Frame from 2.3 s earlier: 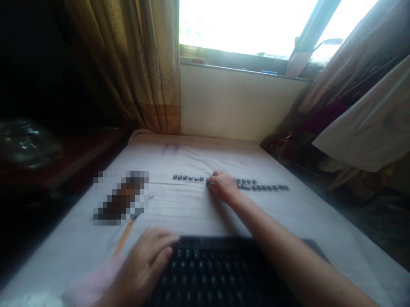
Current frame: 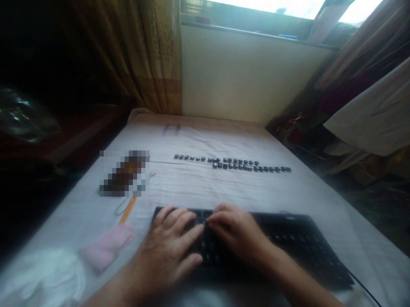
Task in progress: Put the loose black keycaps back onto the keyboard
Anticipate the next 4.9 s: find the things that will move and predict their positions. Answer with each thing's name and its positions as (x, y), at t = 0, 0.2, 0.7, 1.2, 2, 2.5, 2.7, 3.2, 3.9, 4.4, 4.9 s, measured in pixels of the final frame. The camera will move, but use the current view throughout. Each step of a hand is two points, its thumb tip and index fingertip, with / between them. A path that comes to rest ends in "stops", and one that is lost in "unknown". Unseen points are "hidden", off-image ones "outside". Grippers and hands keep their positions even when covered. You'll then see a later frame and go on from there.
left hand: (196, 254)/(205, 228) (189, 246)/(197, 221) (169, 223)/(177, 206) (165, 212)/(174, 203) (161, 199)/(171, 199) (159, 201)/(170, 201) (158, 203)/(169, 201) (158, 203)/(170, 203) (199, 183)/(196, 178) (213, 165)/(210, 160) (214, 169)/(210, 164)
right hand: (211, 222)/(206, 225) (223, 210)/(217, 213) (229, 206)/(226, 212) (230, 206)/(230, 217) (262, 205)/(261, 213) unknown

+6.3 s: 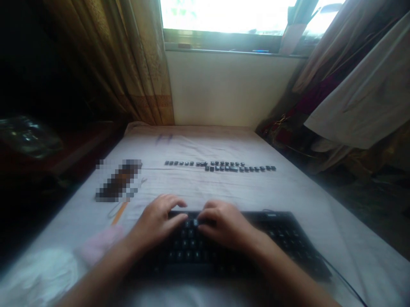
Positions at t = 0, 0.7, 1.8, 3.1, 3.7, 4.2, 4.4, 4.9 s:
left hand: (184, 216)/(186, 209) (188, 226)/(194, 203) (190, 226)/(193, 224) (191, 225)/(193, 222) (190, 227)/(194, 224) (183, 218)/(189, 214) (187, 220)/(190, 205) (193, 222)/(194, 204)

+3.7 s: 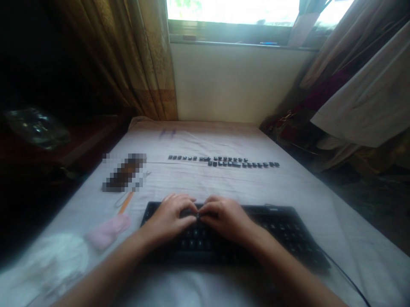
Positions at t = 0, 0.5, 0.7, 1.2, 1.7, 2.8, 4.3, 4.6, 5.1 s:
black keycap: (198, 214) (198, 213) (199, 213) (199, 213) (198, 215) (207, 208) (198, 207) (197, 203) (197, 206)
left hand: (193, 217)/(197, 215) (187, 209)/(192, 205) (190, 211)/(193, 198) (196, 213)/(197, 196) (197, 213)/(199, 200) (193, 210)/(199, 198) (193, 212)/(196, 208) (194, 205)/(196, 205) (194, 208)/(195, 210)
right hand: (202, 218)/(197, 215) (202, 217)/(198, 215) (202, 217)/(198, 215) (203, 217)/(198, 216) (203, 216)/(199, 216) (210, 209)/(204, 210) (203, 210)/(200, 209) (202, 209)/(196, 205) (204, 211)/(195, 205)

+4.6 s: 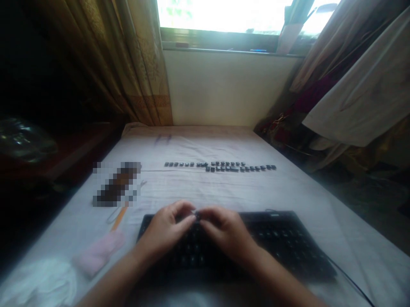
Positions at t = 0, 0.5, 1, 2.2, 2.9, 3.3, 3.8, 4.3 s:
black keycap: (197, 215) (197, 219) (196, 227) (198, 226) (199, 225) (200, 225) (200, 225) hidden
left hand: (194, 216)/(195, 216) (193, 220)/(195, 222) (193, 228)/(195, 224) (192, 227)/(193, 219) (194, 228)/(195, 207) (192, 227)/(195, 207) (191, 227)/(195, 206) (187, 226)/(194, 212)
right hand: (201, 221)/(196, 217) (204, 223)/(194, 217) (202, 230)/(197, 226) (203, 230)/(197, 228) (203, 220)/(201, 222) (202, 222)/(201, 223) (204, 219)/(203, 221) (210, 196)/(208, 200)

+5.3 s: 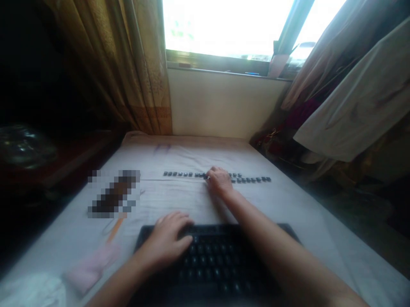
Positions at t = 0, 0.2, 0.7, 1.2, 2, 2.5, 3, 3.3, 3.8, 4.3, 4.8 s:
black keycap: (207, 180) (206, 192) (203, 237) (205, 241) (205, 242) (205, 241) (206, 239) (206, 239) hidden hidden hidden
left hand: (187, 238)/(194, 225) (188, 238)/(194, 224) (194, 240)/(198, 227) (198, 240)/(198, 220) (199, 242)/(198, 217) (199, 240)/(197, 217) (199, 240)/(197, 217) (199, 240)/(197, 216) (193, 236)/(196, 219) (194, 232)/(197, 227) (194, 231)/(197, 227)
right hand: (207, 179)/(206, 178) (208, 195)/(206, 193) (210, 242)/(206, 239) (209, 242)/(205, 239) (209, 243)/(205, 242) (210, 242)/(204, 240) (208, 234)/(208, 235) (209, 234)/(208, 236) (215, 225)/(216, 228) (220, 190)/(215, 190) (214, 181)/(210, 179)

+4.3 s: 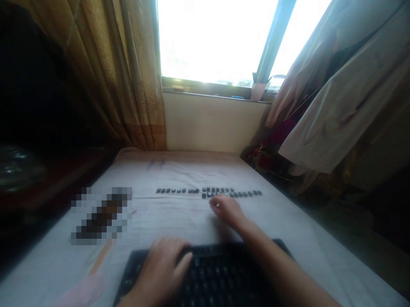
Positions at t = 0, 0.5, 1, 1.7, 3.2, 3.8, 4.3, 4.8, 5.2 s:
black keycap: (204, 196) (204, 196) (203, 195) (199, 247) (205, 264) (207, 265) (207, 264) (209, 263) hidden
left hand: (188, 255)/(190, 249) (187, 254)/(191, 249) (186, 253)/(190, 250) (198, 260)/(198, 247) (197, 267)/(202, 270) (197, 281)/(206, 271) (199, 278)/(207, 270) (199, 275)/(206, 271) (191, 266)/(199, 251)
right hand: (213, 206)/(209, 206) (207, 197)/(204, 195) (205, 195)/(203, 194) (204, 249)/(201, 248) (212, 265)/(208, 266) (210, 262)/(205, 261) (208, 256)/(208, 261) (211, 253)/(211, 258) (215, 226)/(213, 230)

